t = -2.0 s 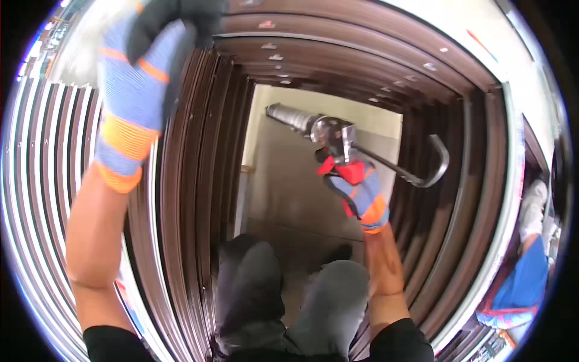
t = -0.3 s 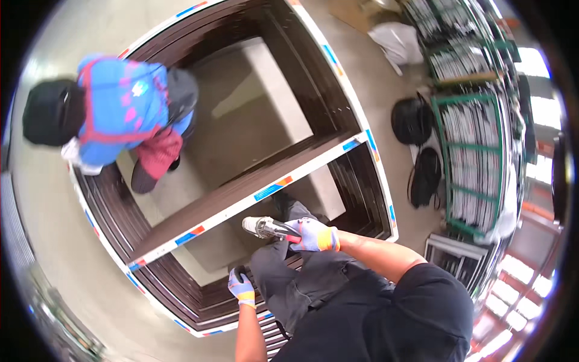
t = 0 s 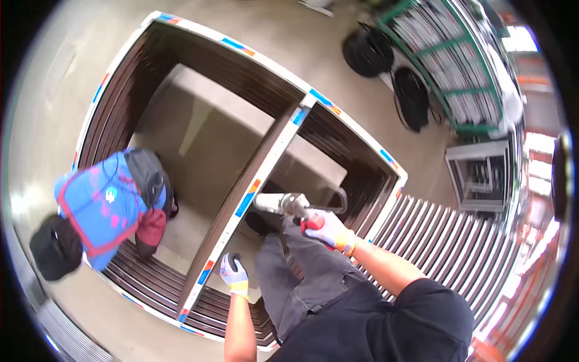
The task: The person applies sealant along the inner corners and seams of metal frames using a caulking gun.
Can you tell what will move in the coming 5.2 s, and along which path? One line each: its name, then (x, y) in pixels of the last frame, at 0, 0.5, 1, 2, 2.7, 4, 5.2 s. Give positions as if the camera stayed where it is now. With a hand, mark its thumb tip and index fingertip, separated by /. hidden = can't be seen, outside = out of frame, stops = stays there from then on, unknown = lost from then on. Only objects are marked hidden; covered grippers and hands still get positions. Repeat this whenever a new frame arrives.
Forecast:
caulking gun with red handle and white cartridge: (289, 205) (339, 217) (330, 202) (333, 179) (339, 166) (343, 164) (333, 168)
left hand: (234, 260)/(234, 256) (290, 228)/(296, 224) (328, 223)/(323, 213) (315, 206)/(320, 183) (323, 190)/(335, 175) (329, 187)/(338, 175) (320, 189)/(330, 175)
right hand: (305, 234)/(302, 221) (331, 244)/(337, 231) (311, 232)/(330, 214) (359, 177)/(362, 171) (363, 169)/(366, 164) (366, 166)/(369, 161) (352, 171)/(361, 169)

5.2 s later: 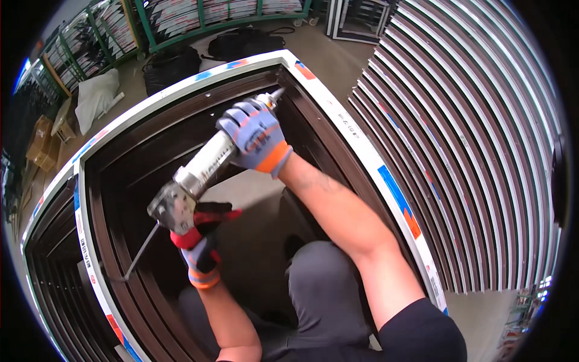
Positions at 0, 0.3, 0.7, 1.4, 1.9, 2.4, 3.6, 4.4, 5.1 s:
caulking gun with red handle and white cartridge: (185, 186) (197, 210) (202, 195) (203, 201) (203, 198) (200, 197) (219, 179) stops
left hand: (215, 234)/(203, 198) (232, 248)/(222, 218) (236, 239)/(223, 216) (238, 241)/(230, 223) (237, 240)/(230, 221) (236, 238)/(228, 222) (248, 224)/(249, 217) (254, 217)/(248, 203) (254, 218)/(250, 205)
right hand: (225, 149)/(223, 127) (228, 157)/(220, 146) (231, 147)/(223, 132) (233, 149)/(222, 134) (230, 151)/(220, 135) (228, 151)/(220, 134) (248, 141)/(240, 124) stops

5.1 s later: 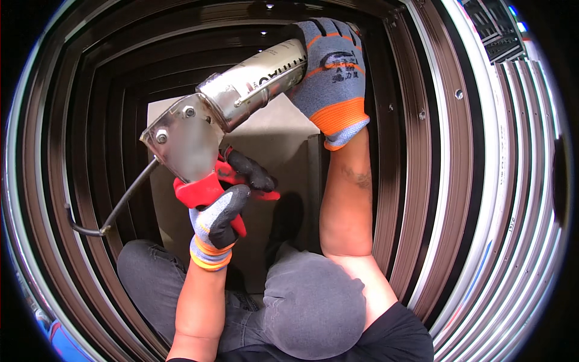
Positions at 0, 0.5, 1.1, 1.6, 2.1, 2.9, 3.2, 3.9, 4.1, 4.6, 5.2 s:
caulking gun with red handle and white cartridge: (221, 101) (216, 104) (215, 116) (228, 114) (224, 115) (226, 113) (222, 107) (233, 120) (238, 114) (237, 116) (234, 118)
left hand: (242, 195)/(246, 169) (224, 201)/(223, 169) (224, 189)/(232, 186) (240, 190)/(240, 165) (235, 197)/(232, 174) (234, 192)/(244, 176) (229, 188)/(232, 170) (232, 184)/(241, 181) (244, 186)/(245, 156) (242, 179)/(251, 172) (239, 183)/(243, 164)
right hand: (289, 63)/(296, 33) (291, 70)/(302, 40) (271, 84)/(271, 56) (281, 79)/(288, 57) (274, 82)/(283, 57) (274, 86)/(287, 58) (274, 84)/(286, 54) (275, 98)/(276, 66) (278, 93)/(281, 62) (277, 98)/(279, 65) (271, 99)/(275, 67)

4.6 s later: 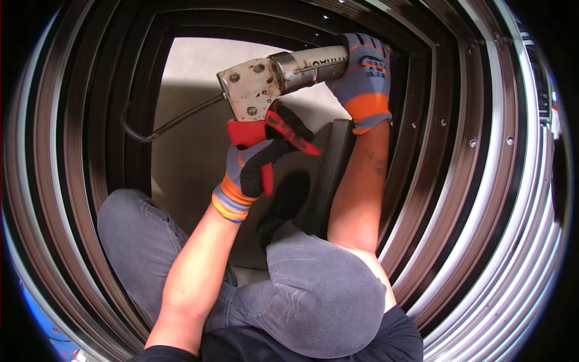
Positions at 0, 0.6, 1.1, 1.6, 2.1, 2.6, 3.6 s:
caulking gun with red handle and white cartridge: (284, 72) (281, 73) (282, 68) (254, 80) (284, 82) stops
left hand: (273, 143)/(285, 137) (271, 147)/(281, 125) (262, 145)/(269, 120) (239, 149)/(248, 140) (270, 142)/(282, 117) (272, 140)/(282, 121) (270, 140)/(279, 125)
right hand: (329, 68)/(343, 36) (322, 67)/(338, 36) (324, 71)/(344, 36) (301, 83)/(314, 48) (322, 81)/(333, 47) stops

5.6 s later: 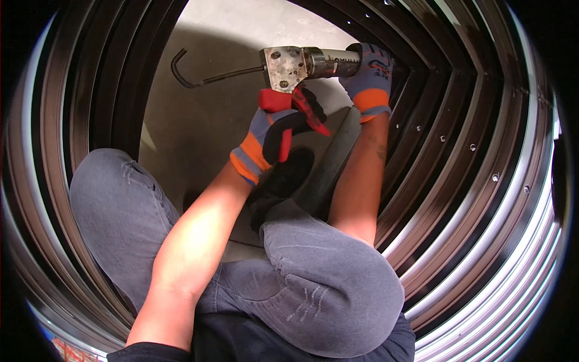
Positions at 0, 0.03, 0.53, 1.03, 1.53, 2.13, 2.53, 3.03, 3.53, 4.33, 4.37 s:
caulking gun with red handle and white cartridge: (311, 63) (311, 63) (310, 62) (314, 58) (361, 39) (432, 127) (474, 132) (505, 74) hidden (523, 72) (525, 75)
left hand: (299, 114)/(308, 100) (297, 112)/(307, 99) (296, 115)/(305, 99) (298, 108)/(308, 95) (343, 94)/(327, 30) (407, 97)/(459, 71) outside/(500, 16) unknown
right hand: (343, 67)/(350, 49) (342, 67)/(349, 49) (340, 68)/(348, 50) (339, 68)/(352, 49) (328, 55)/(353, 33) (390, 142)/(409, 127) (372, 225)/(418, 174) (402, 212)/(422, 74) (460, 245)/(516, 98) (451, 203)/(488, 89) (453, 205)/(490, 91)

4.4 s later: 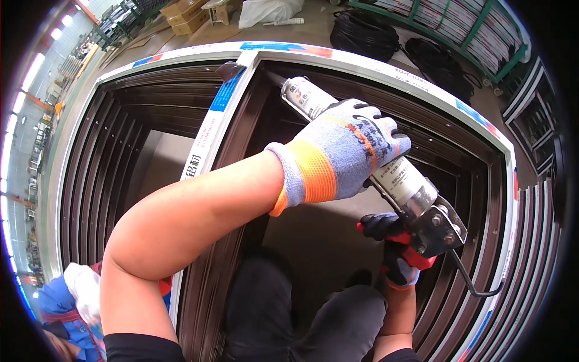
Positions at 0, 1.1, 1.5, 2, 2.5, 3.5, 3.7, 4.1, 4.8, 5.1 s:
caulking gun with red handle and white cartridge: (418, 201) (447, 176) (433, 226) (405, 211) (398, 198) (402, 201) (411, 200) (423, 191) (410, 200) (408, 200)
left hand: (356, 171)/(395, 148) (366, 164)/(406, 120) (380, 195)/(413, 167) (361, 184)/(384, 163) (343, 177)/(378, 147) (353, 176)/(378, 153) (359, 178)/(377, 154) (370, 170)/(388, 147) (372, 174)/(388, 149) (373, 178)/(389, 150)
right hand: (397, 260)/(415, 212) (441, 270)/(468, 197) (391, 237)/(430, 235) (379, 248)/(390, 232) (369, 242)/(381, 223) (379, 243)/(388, 227) (394, 237)/(402, 223) (411, 240)/(419, 225) (379, 250)/(383, 236) (378, 245)/(384, 230)

